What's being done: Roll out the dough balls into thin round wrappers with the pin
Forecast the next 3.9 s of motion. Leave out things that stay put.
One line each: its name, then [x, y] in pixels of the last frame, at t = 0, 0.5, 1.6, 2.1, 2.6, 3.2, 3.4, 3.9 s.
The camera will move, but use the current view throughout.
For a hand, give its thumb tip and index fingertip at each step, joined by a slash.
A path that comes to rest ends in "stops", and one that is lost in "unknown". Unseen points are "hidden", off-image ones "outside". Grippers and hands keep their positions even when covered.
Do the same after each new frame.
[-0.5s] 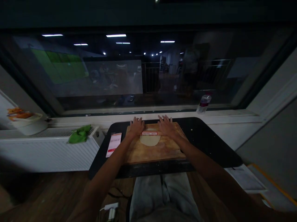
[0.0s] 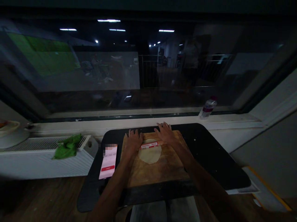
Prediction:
wooden rolling pin with red label: [149, 145] [147, 147] [147, 145] [149, 145] [148, 151] [149, 148] [149, 145] [149, 151]
left hand: [140, 133]/[138, 131] [138, 133]/[136, 133] [138, 133]/[136, 134] [140, 135]/[137, 134] [138, 143]/[135, 135] [138, 139]/[135, 133] [138, 138]/[135, 132] [137, 145]/[134, 137]
right hand: [155, 128]/[157, 124] [153, 131]/[154, 128] [154, 133]/[156, 130] unknown

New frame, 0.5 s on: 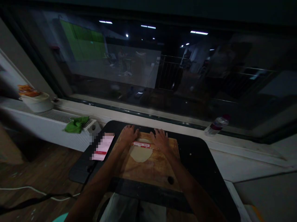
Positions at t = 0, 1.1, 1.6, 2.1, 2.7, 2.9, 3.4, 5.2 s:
left hand: [137, 129]/[135, 129] [136, 129]/[135, 130] [138, 132]/[136, 130] [134, 139]/[134, 131] [134, 135]/[134, 128] [135, 134]/[134, 128] [132, 140]/[132, 133] [137, 133]/[137, 131]

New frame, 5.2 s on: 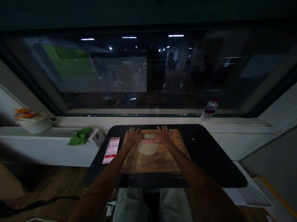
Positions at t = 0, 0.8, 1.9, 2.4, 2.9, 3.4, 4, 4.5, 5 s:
left hand: [141, 133]/[140, 131] [140, 135]/[139, 134] [141, 132]/[138, 132] [138, 138]/[137, 137] [139, 133]/[137, 128] [140, 125]/[138, 122] [139, 134]/[136, 131] [139, 138]/[137, 136] [139, 134]/[138, 131]
right hand: [155, 133]/[158, 126] [156, 135]/[157, 131] [155, 133]/[157, 127] [157, 138]/[157, 130] [155, 134]/[156, 126] [154, 125]/[156, 121] [156, 135]/[156, 127] [157, 138]/[158, 133] [154, 133]/[156, 127]

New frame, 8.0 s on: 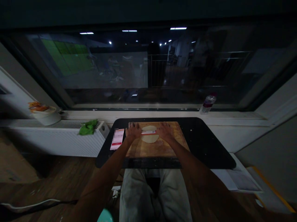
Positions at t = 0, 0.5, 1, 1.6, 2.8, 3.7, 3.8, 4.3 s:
right hand: [158, 127]/[160, 123] [160, 130]/[162, 128] [159, 126]/[161, 120] [158, 126]/[160, 119] [159, 127]/[160, 125] [158, 127]/[160, 120] [159, 127]/[160, 121] [159, 131]/[161, 131]

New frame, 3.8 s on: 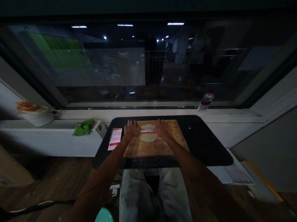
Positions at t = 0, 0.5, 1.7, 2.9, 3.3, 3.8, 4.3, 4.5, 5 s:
wooden rolling pin with red label: [148, 131] [148, 134] [148, 139] [149, 138] [148, 135] [147, 132] [148, 133] [148, 134] [149, 138]
left hand: [137, 126]/[136, 122] [137, 131]/[136, 127] [136, 138]/[136, 133] [138, 132]/[138, 127] [138, 127]/[137, 125] [138, 122]/[137, 121] [138, 125]/[138, 122] [138, 129]/[138, 124] [140, 137]/[139, 131]
right hand: [157, 126]/[159, 119] [158, 130]/[160, 129] [160, 137]/[162, 130] [158, 131]/[158, 127] [157, 126]/[157, 123] [155, 120]/[156, 122] [156, 123]/[157, 120] [157, 126]/[158, 121] [158, 132]/[158, 130]

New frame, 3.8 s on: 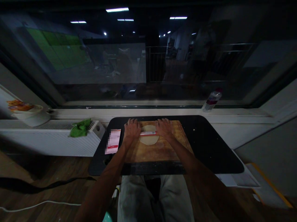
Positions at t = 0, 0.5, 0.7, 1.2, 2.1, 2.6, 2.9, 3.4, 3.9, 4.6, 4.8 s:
wooden rolling pin with red label: [148, 133] [148, 134] [149, 136] [149, 140] [149, 143] [149, 137] [148, 136] [149, 137] [149, 139] [158, 118] [158, 117]
left hand: [138, 123]/[137, 121] [138, 126]/[138, 122] [138, 130]/[138, 124] [140, 140]/[140, 133] [139, 139]/[139, 133] [139, 132]/[140, 130] [138, 128]/[138, 128] [139, 133]/[139, 131] [139, 133]/[139, 131] [150, 136]/[144, 129] [154, 138]/[148, 128]
right hand: [157, 121]/[158, 122] [157, 124]/[159, 120] [159, 127]/[159, 122] [160, 134]/[160, 131] [161, 134]/[160, 129] [157, 124]/[158, 120] [155, 122]/[157, 118] [157, 128]/[158, 121] [158, 140]/[155, 135] [165, 129]/[165, 127] [166, 129]/[165, 128]

